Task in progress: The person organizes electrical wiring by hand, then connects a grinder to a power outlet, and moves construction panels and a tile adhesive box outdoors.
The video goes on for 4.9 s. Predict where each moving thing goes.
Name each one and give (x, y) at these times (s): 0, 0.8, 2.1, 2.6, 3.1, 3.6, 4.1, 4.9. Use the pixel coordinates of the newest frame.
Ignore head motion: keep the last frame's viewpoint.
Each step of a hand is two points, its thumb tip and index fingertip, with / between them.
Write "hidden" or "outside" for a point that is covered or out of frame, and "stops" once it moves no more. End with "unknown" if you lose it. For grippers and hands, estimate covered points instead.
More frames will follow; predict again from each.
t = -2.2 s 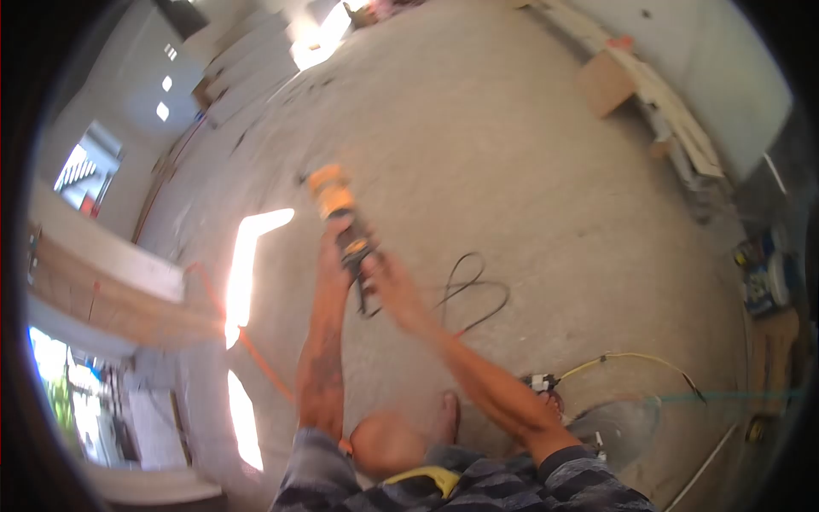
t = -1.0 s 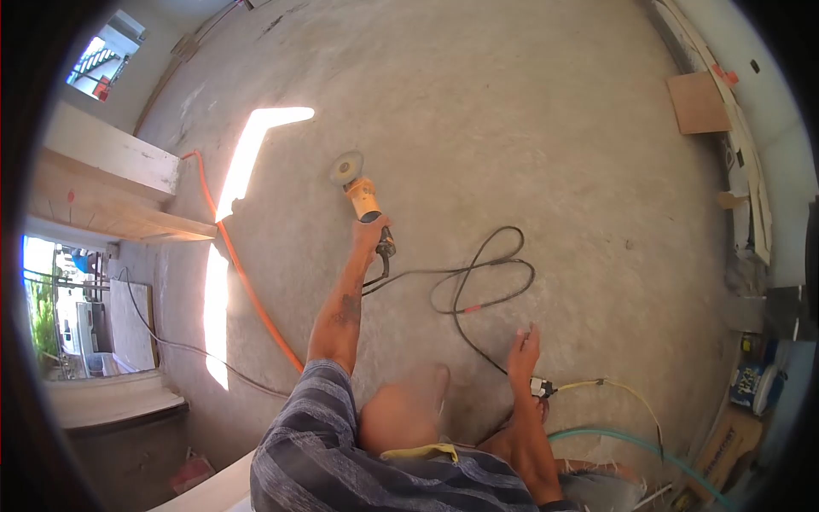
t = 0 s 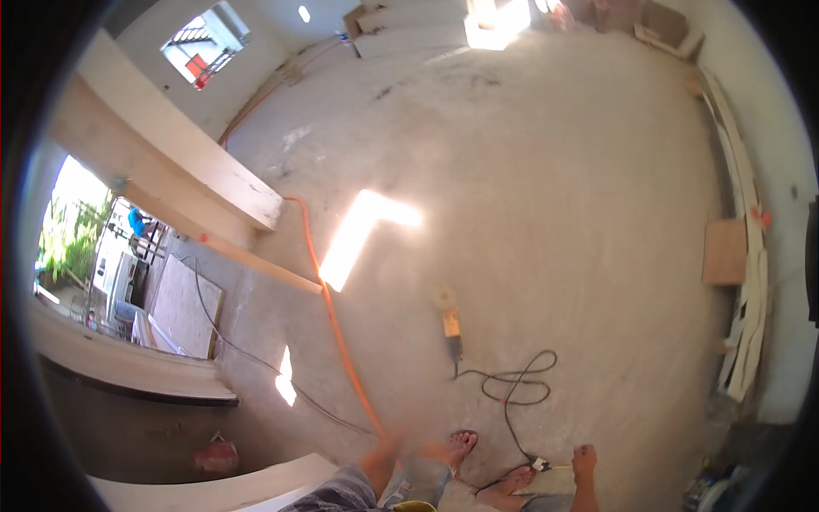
left hand: (426, 424)/(423, 416) (322, 394)/(326, 393) (314, 119)/(316, 125) (332, 132)/(340, 133) (327, 267)/(333, 261) (147, 406)/(152, 406) (184, 415)/(185, 415) (129, 310)/(133, 310)
right hand: (574, 448)/(578, 449) (551, 450)/(543, 456) (447, 56)/(449, 57) (303, 77)/(305, 76) (272, 213)/(275, 214) (166, 313)/(171, 317) (165, 296)/(169, 297) (165, 284)/(167, 286)

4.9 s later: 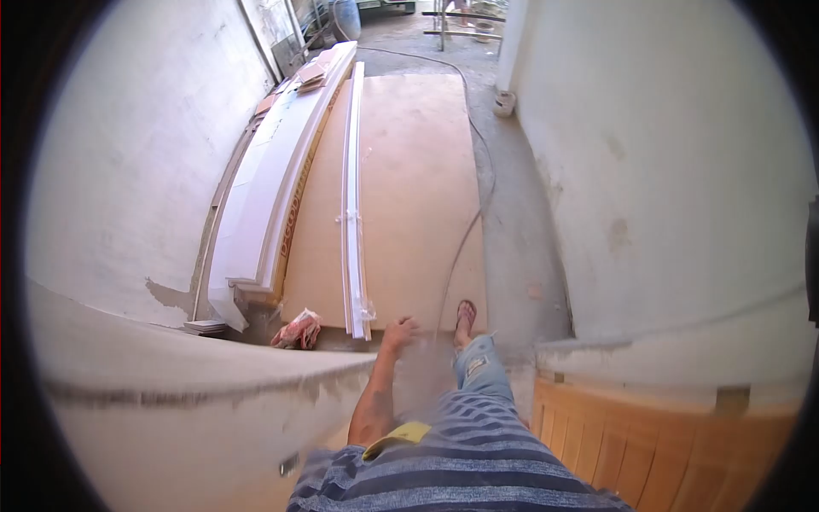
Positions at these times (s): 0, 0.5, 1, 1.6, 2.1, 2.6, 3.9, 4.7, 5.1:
left hand: (413, 320)/(415, 319) (371, 263)/(371, 266) (367, 122)/(367, 126) outside outside outside (356, 4)/(353, 7) (327, 15)/(326, 17) (325, 20)/(325, 22)
right hand: (510, 421)/(508, 424) (507, 173)/(505, 176) (469, 121)/(468, 123) (441, 52)/(441, 54) (428, 33)/(428, 33) (429, 26)/(429, 29) (377, 8)/(377, 10) (316, 26)/(313, 28) (287, 38)/(282, 37)

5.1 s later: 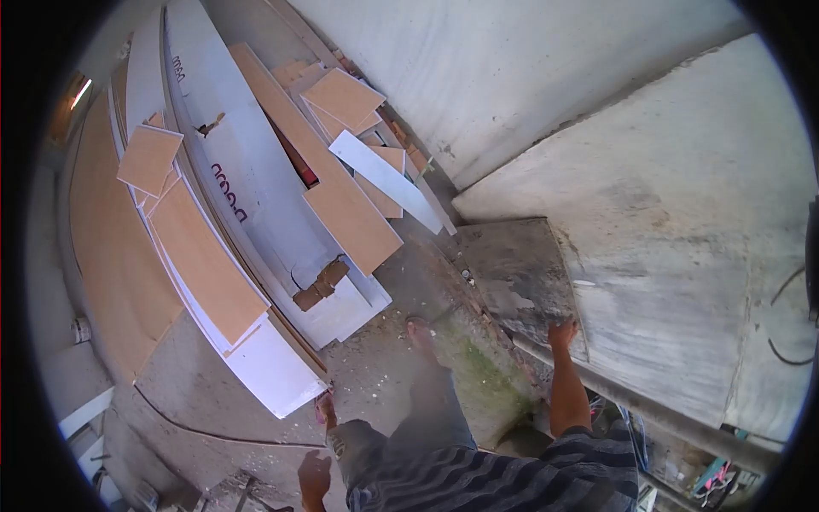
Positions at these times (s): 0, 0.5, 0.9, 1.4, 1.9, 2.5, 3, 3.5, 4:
square cement-stained gray board: (514, 275) (503, 281) (521, 276) (498, 212) (231, 448) outside (406, 501) (427, 495) (425, 508)
left hand: (330, 462)/(321, 454) (392, 425)/(384, 421) (385, 455)/(381, 451) (391, 472)/(388, 468) outside/(356, 503) outside outside outside outside
right hand: (550, 324)/(572, 315) (544, 315)/(551, 304) (553, 292)/(556, 281) (585, 381)/(588, 328) unknown

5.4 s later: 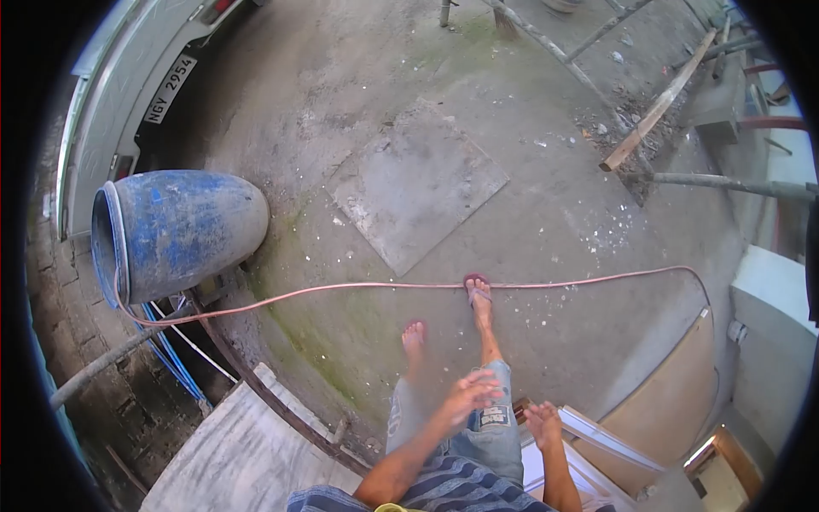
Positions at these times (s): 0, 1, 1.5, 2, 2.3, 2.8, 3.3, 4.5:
square cement-stained gray board: (417, 187) (412, 191) (406, 189) (398, 160) (385, 143) (367, 136) (359, 157) (400, 35)
left hand: (486, 386)/(492, 375) (394, 253)/(391, 266) (382, 259)/(393, 267) (371, 239)/(381, 239) (358, 230)/(367, 229) (344, 217)/(330, 209) (325, 173)/(315, 185) (247, 299)/(250, 263)
right hand: (547, 402)/(538, 400) (461, 348)/(477, 349) (453, 350)/(471, 351) (447, 369)/(464, 372) (445, 377)/(460, 382) (443, 390)/(463, 392) (417, 337)/(437, 335) (548, 225)/(533, 152)

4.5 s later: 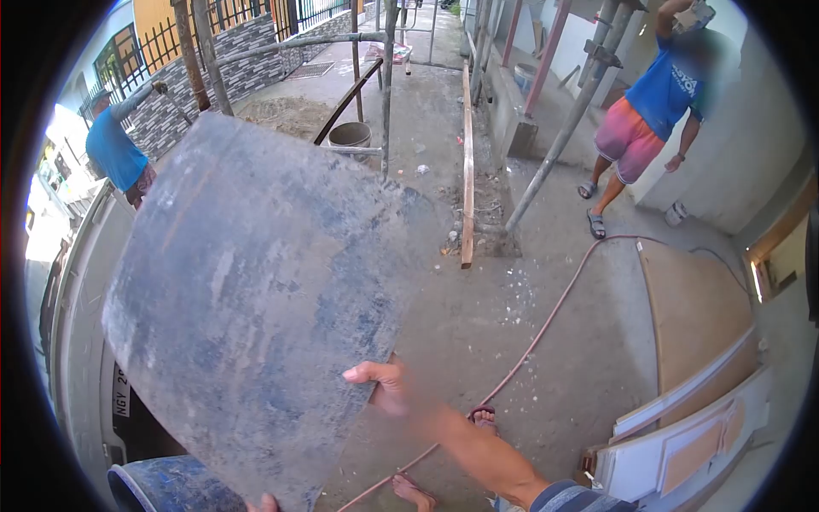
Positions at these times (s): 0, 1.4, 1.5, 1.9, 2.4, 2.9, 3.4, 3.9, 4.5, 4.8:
square cement-stained gray board: (262, 301) (355, 367) stops

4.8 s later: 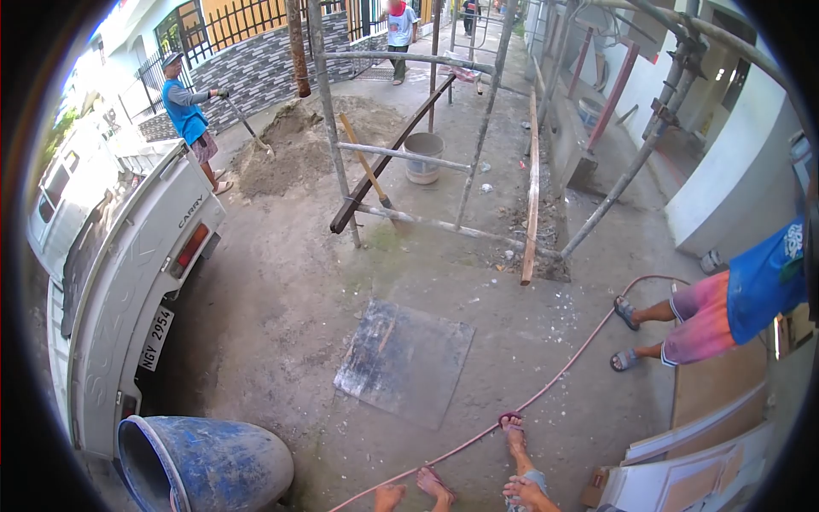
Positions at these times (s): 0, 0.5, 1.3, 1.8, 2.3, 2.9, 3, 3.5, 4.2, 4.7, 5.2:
square cement-stained gray board: (404, 362) (404, 362) (404, 362) (404, 362) (404, 362) (404, 364) (406, 364) (388, 347) (441, 387) (399, 414) (385, 426)
left hand: (403, 486)/(401, 490) (394, 486)/(394, 491) (407, 487)/(403, 491) (433, 457)/(411, 450) (433, 428)/(418, 441) (427, 413)/(418, 425) (425, 413)/(419, 421) (408, 368)/(406, 374) (485, 444)/(478, 439) (409, 495)/(405, 489) (367, 453)/(376, 451)
right hand: (517, 477)/(511, 479) (508, 479)/(500, 478) (520, 484)/(514, 483) (544, 456)/(551, 449) (543, 420)/(550, 415) (487, 412)/(488, 408) (491, 415)/(493, 409) (535, 439)/(542, 434) (530, 449)/(539, 443) (438, 421)/(452, 416) (393, 419)/(404, 421)

